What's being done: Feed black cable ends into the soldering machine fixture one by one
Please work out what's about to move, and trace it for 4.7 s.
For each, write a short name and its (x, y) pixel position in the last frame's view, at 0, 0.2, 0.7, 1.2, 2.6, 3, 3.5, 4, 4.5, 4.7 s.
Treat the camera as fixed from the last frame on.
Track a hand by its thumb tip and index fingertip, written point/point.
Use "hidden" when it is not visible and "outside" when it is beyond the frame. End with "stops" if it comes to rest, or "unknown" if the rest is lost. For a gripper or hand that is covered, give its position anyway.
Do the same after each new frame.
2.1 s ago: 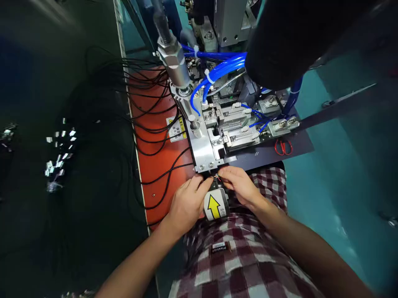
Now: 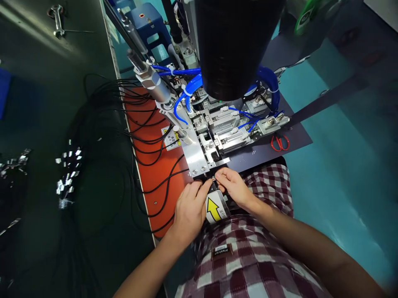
black cable: (160, 229) (160, 229) (159, 231) (149, 213) (156, 186) stops
black cable: hidden hidden hidden hidden hidden (202, 227) (207, 220) (167, 215) (147, 257) (148, 254)
left hand: (203, 194)/(212, 180) (201, 194)/(211, 180) (199, 200)/(204, 183) (189, 209)/(185, 189) (108, 229)/(125, 208) (172, 212)/(179, 186) (171, 222)/(172, 221) (141, 226)/(141, 229) (200, 230)/(196, 202) (212, 222)/(212, 200)
right hand: (215, 172)/(218, 180) (215, 174)/(218, 180) (214, 173)/(218, 180) (215, 173)/(218, 180) (226, 193)/(228, 197) (214, 218)/(203, 208) (212, 228)/(210, 228) (228, 212)/(217, 220) (205, 217)/(201, 214) (215, 211)/(212, 208)

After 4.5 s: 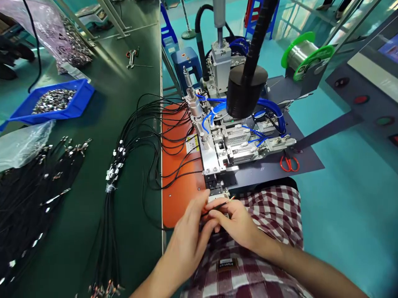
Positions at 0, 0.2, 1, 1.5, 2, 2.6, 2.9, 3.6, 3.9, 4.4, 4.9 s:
left hand: (205, 221)/(205, 195) (216, 216)/(218, 198) (220, 197)/(226, 196) (221, 198)/(225, 191) (219, 193)/(220, 200) (220, 194)/(218, 200) (220, 195)/(219, 200) (226, 206)/(223, 212) (222, 201)/(220, 205) (218, 197)/(218, 201) (219, 198)/(218, 202)
right hand: (211, 210)/(208, 209) (220, 206)/(218, 204) (230, 191)/(228, 194) (223, 198)/(225, 201) (220, 200)/(223, 205) (224, 193)/(226, 198) (223, 195)/(224, 200) (227, 197)/(231, 205) (226, 200)/(227, 203) (224, 198)/(223, 201) (222, 203)/(223, 204)

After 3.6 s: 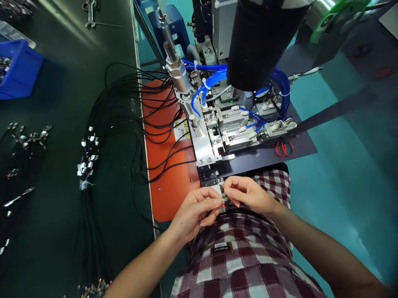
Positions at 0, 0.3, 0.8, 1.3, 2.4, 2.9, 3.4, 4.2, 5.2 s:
left hand: (223, 199)/(220, 204) (219, 193)/(216, 197) (214, 189)/(214, 194) (216, 190)/(214, 195) (217, 191)/(215, 196) (217, 190)/(215, 195) (217, 191)/(214, 196) (219, 197)/(217, 195) (216, 189)/(213, 193)
right hand: (224, 189)/(228, 196) (224, 192)/(224, 194) (221, 190)/(220, 192) (219, 196)/(220, 196) (220, 196)/(220, 196) (219, 195)/(220, 196) (220, 193)/(220, 196) (220, 195)/(219, 196) (217, 197)/(220, 200)

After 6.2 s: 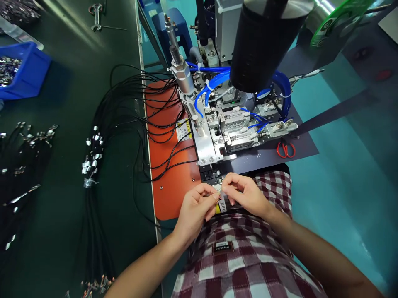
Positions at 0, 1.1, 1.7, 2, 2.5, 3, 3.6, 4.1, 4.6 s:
left hand: (220, 191)/(216, 196) (219, 192)/(215, 196) (218, 192)/(214, 197) (215, 190)/(212, 193) (213, 184)/(210, 190) (213, 185)/(211, 190) (214, 185)/(211, 189) (215, 186)/(212, 192) (217, 193)/(217, 194)
right hand: (222, 188)/(225, 192) (223, 188)/(224, 192) (220, 189)/(224, 194) (219, 186)/(223, 193) (217, 182)/(219, 187) (219, 185)/(220, 190) (222, 186)/(223, 192) (222, 185)/(220, 188) (218, 187)/(222, 194)

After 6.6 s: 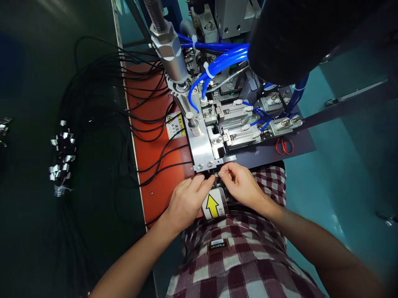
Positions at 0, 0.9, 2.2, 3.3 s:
left hand: (203, 189)/(213, 176) (204, 186)/(213, 177) (205, 185)/(211, 177) (196, 195)/(203, 178)

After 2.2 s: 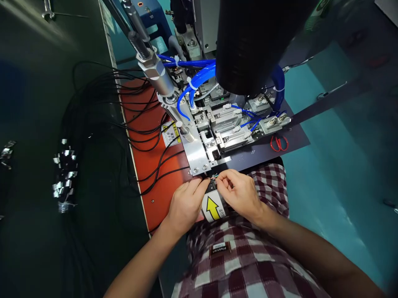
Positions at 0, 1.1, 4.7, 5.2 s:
black cable: (155, 229) (156, 228) (154, 181) (154, 181)
small tied bundle of black cables with metal connectors: (64, 186) (64, 186) (28, 183) (8, 182)
left hand: (203, 188)/(209, 179) (195, 198)/(200, 181) (50, 212)/(41, 206) outside
right hand: (219, 179)/(218, 183) (218, 167)/(218, 178) unknown

